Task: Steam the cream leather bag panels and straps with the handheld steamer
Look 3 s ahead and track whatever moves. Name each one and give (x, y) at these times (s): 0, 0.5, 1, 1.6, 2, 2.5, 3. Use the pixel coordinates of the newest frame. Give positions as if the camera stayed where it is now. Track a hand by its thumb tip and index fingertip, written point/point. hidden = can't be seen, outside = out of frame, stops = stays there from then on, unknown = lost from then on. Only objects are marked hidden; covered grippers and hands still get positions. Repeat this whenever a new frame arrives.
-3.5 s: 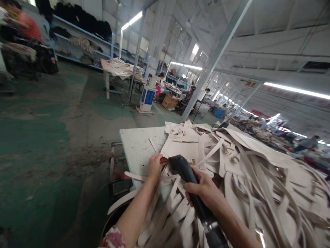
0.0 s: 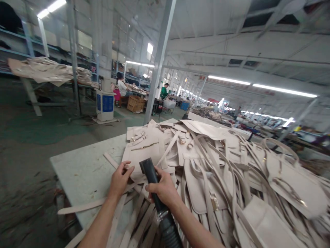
black handheld steamer with hose: (154, 183) outside hidden outside outside hidden hidden
cream leather bag panel with gold trim: (143, 156) (149, 151) (149, 151) hidden hidden hidden hidden
cream leather bag panel with pocket and clasp: (271, 227) (271, 227) (271, 227) outside outside outside outside
right hand: (146, 187)/(149, 167) outside unknown

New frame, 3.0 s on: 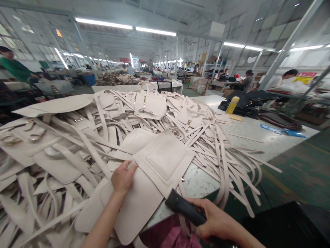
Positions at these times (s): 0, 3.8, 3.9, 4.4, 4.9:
black handheld steamer with hose: (187, 210) (185, 172) (183, 170) (170, 182) (146, 194)
cream leather bag panel with pocket and clasp: (152, 176) hidden (158, 191) (147, 199) (145, 200)
right hand: (199, 236)/(181, 210) (184, 176)/(179, 165) (179, 171)/(175, 162) (177, 197)/(168, 176) (152, 211)/(140, 187)

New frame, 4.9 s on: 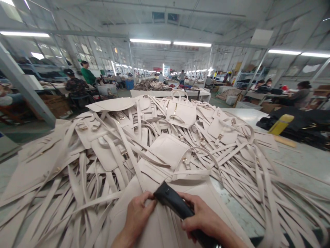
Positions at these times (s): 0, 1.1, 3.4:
black handheld steamer with hose: (178, 206) (267, 227) (187, 184)
cream leather bag panel with pocket and clasp: (178, 214) (183, 185) hidden
left hand: (155, 200)/(157, 201) (204, 217)/(211, 213) unknown
right hand: (185, 230)/(171, 195) outside/(268, 219) (184, 191)/(176, 174)

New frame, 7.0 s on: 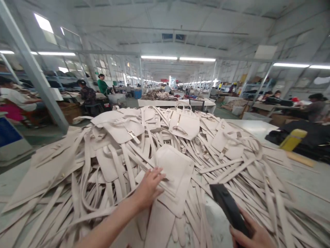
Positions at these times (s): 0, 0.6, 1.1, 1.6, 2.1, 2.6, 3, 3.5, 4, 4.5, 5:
black handheld steamer with hose: hidden (192, 220) (194, 216) (211, 217) (219, 236) outside outside outside outside (234, 239) (235, 223)
cream leather bag panel with pocket and straps: (173, 174) (171, 173) (171, 174) (172, 174) (173, 175) (180, 193) (182, 193) (181, 192) (181, 191) (180, 195) (179, 209)
left hand: (160, 187)/(166, 175) (157, 202)/(168, 189) (161, 206)/(167, 188) (173, 206)/(176, 207) (178, 209)/(179, 210) (187, 234)/(185, 241) (189, 244)/(190, 241) (190, 229)/(194, 233) (188, 229)/(193, 237) (192, 242)/outside outside

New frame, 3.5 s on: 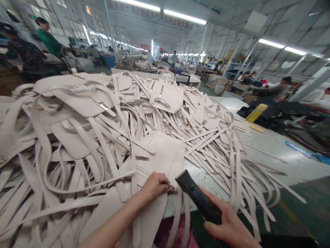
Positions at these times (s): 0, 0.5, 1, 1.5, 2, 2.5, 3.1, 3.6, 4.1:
black handheld steamer with hose: (199, 198) (186, 201) (202, 188) (205, 177) (200, 170) (206, 160) (209, 180) (201, 169) (193, 156)
cream leather bag panel with pocket and straps: (161, 161) (161, 160) (160, 163) (159, 175) (160, 174) (160, 176) (160, 176) (165, 182) (172, 190)
left hand: (168, 187)/(171, 190) (166, 188)/(169, 193) (168, 196)/(171, 200) (166, 212)/(168, 215) (167, 211)/(167, 214) (165, 214)/(166, 218) (165, 215)/(167, 218) unknown
right hand: (209, 229)/(195, 189) (195, 231)/(184, 192) (203, 198)/(202, 177) (203, 181)/(197, 167) (200, 176)/(193, 165) (202, 163)/(199, 158) (207, 184)/(204, 177) (196, 173)/(194, 164) (188, 154)/(189, 152)

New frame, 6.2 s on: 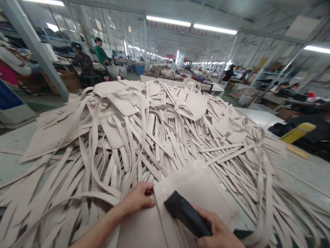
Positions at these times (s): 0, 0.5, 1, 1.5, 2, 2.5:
black handheld steamer with hose: (188, 215) (172, 199) (172, 205) (192, 199) (184, 210) (189, 207)
cream leather bag panel with pocket and straps: (196, 203) (196, 199) (198, 201) (198, 201) (202, 201) (204, 200)
left hand: (156, 206)/(162, 199) (157, 204)/(160, 204) (157, 203)/(159, 204) (160, 192)/(164, 188) (165, 190)/(166, 192) (168, 189)/(166, 192)
right hand: outside/(183, 208) (179, 225)/(169, 189) (183, 239)/(168, 195) (199, 229)/(190, 193) (193, 238)/(184, 202) (198, 236)/(188, 202)

